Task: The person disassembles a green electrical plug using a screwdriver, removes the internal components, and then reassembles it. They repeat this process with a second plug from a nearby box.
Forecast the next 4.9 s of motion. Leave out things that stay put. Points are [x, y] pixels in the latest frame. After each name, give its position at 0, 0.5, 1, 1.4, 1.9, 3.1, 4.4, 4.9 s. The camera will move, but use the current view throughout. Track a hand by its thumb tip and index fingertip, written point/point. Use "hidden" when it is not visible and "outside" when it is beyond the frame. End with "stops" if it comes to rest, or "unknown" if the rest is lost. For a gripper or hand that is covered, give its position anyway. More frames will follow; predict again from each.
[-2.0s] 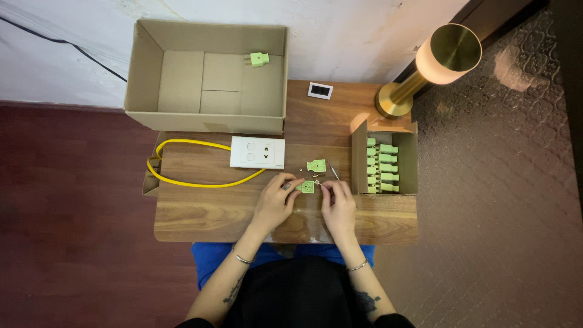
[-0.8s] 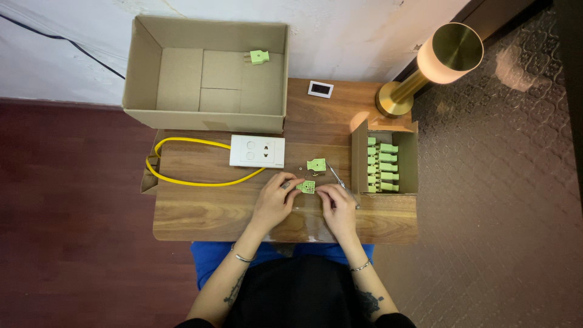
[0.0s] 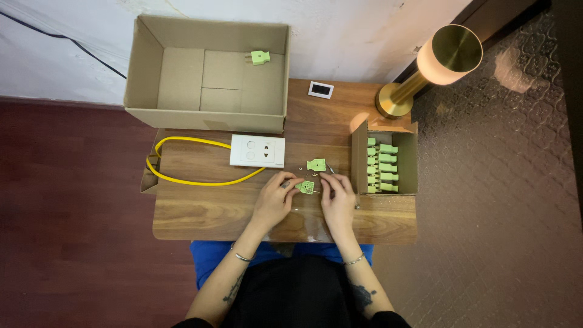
green plug cover: [316, 165] [316, 165] [316, 165] [316, 165] [316, 165] [318, 166] [308, 187] [309, 187]
right hand: [324, 180]/[321, 175] [322, 178]/[321, 178] [322, 187]/[318, 186] [322, 189]/[317, 187] [323, 187]/[318, 184] [318, 174]/[320, 164] [313, 199]/[308, 177] [314, 199]/[308, 176]

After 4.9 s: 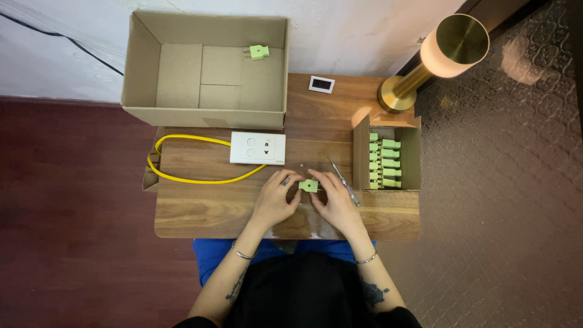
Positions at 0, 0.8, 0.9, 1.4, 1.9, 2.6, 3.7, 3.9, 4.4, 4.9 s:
left hand: [298, 192]/[302, 181] [301, 191]/[301, 184] [301, 189]/[301, 184] [300, 194]/[302, 190] [298, 167]/[296, 167] [304, 170]/[299, 170] [309, 192]/[306, 186] [309, 193]/[306, 188] [305, 195]/[306, 187] [303, 198]/[305, 190]
right hand: [314, 196]/[308, 173] [309, 199]/[308, 177] [310, 194]/[308, 184] [309, 195]/[312, 189] [309, 192]/[311, 183] [310, 193]/[312, 182] [311, 193]/[315, 180] [311, 194]/[314, 181] [311, 194]/[313, 181] [318, 184]/[312, 177]

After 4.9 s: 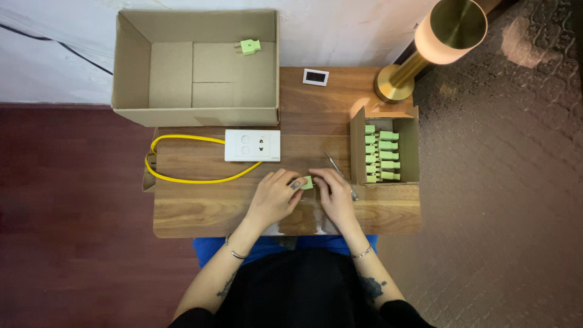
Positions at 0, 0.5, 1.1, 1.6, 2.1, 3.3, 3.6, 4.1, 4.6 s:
green plug body: [306, 183] [302, 184] [287, 171] [300, 174] stops
clear-handled screwdriver: [341, 175] [341, 175] [341, 175] [341, 175] [341, 175] [337, 185] [337, 188] [330, 190] [329, 190]
left hand: [301, 193]/[303, 185] [300, 190]/[302, 186] [282, 172]/[285, 171] [292, 172]/[298, 174] [295, 173]/[301, 174] [308, 182]/[306, 172] [304, 179]/[302, 170] stops
right hand: [315, 179]/[309, 172] [308, 169]/[307, 172] [306, 175]/[306, 169] [303, 178]/[301, 175] [303, 179]/[302, 174] [340, 198]/[347, 194] [344, 202]/[347, 195] [341, 201]/[339, 195] [342, 201]/[338, 195]

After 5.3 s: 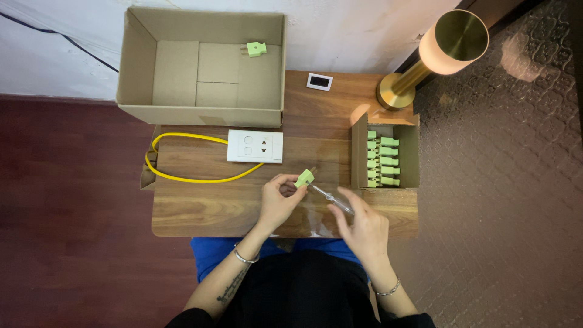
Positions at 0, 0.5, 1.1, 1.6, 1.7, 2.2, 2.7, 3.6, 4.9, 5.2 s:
right hand: [331, 207]/[338, 194] [337, 204]/[349, 204] [340, 207]/[347, 201] [334, 205]/[347, 192] [340, 208]/[348, 201] [341, 199]/[345, 203] [341, 207]/[336, 194] [336, 209]/[334, 203] [342, 210]/[339, 204] [339, 204]/[341, 201]

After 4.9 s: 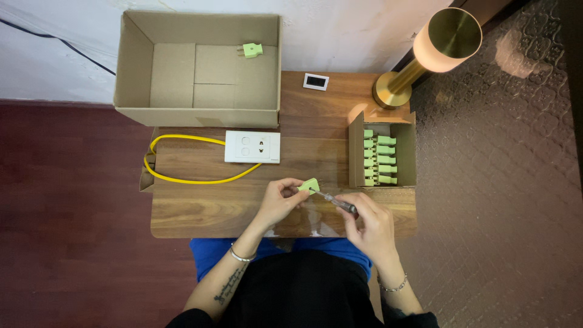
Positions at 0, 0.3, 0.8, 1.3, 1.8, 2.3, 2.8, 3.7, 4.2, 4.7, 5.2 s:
green plug body: [309, 186] [309, 185] [309, 185] [305, 183] [304, 180] [302, 175] [302, 176] [348, 181] hidden hidden hidden
clear-handled screwdriver: [332, 200] [333, 197] [331, 200] [329, 198] [329, 196] [342, 196] [335, 187] stops
left hand: [308, 194]/[307, 185] [307, 193]/[305, 184] [308, 194]/[305, 185] [304, 191]/[302, 182] [303, 188]/[301, 179] [301, 182]/[299, 175] [302, 182]/[301, 176] [316, 194]/[318, 181] [307, 189]/[312, 186] stops
right hand: [340, 208]/[336, 202] [337, 202]/[338, 199] [331, 205]/[336, 206] [328, 202]/[329, 198] [329, 199]/[331, 196] [346, 202]/[348, 196] [341, 199]/[345, 195] [355, 188]/[360, 179] [384, 144]/[380, 139] [391, 131]/[388, 137] [395, 132]/[393, 138]

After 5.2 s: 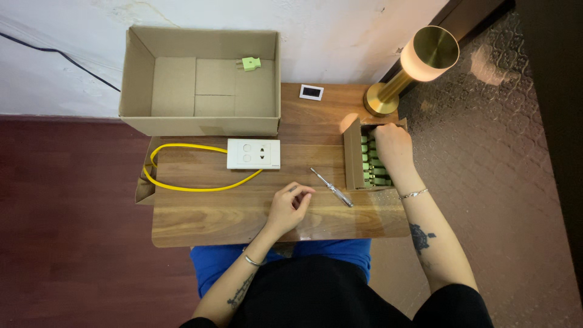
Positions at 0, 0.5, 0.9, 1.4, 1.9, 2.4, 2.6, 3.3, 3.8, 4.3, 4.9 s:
green two-prong plug: [251, 64] [251, 64] [251, 64] [256, 64] [259, 57] [305, 174] [310, 185] [308, 188] [308, 191] [302, 182] [301, 182]
left hand: [309, 196]/[313, 193] [309, 196]/[313, 193] [291, 172]/[294, 175] [244, 70]/[246, 65] [257, 68]/[251, 57] [310, 182]/[300, 171] [310, 187]/[301, 186] [304, 187]/[307, 180] [310, 199]/[309, 184] [305, 190]/[300, 179] [306, 191]/[301, 177]
right hand: [387, 137]/[385, 143] [350, 172]/[336, 159] [313, 198]/[307, 191] [316, 198]/[309, 192] [315, 198]/[307, 192] [313, 195]/[309, 186] [311, 197]/[318, 186] [313, 195]/[314, 179] [318, 193]/[314, 191] [324, 190]/[320, 187] [344, 201]/[354, 195]

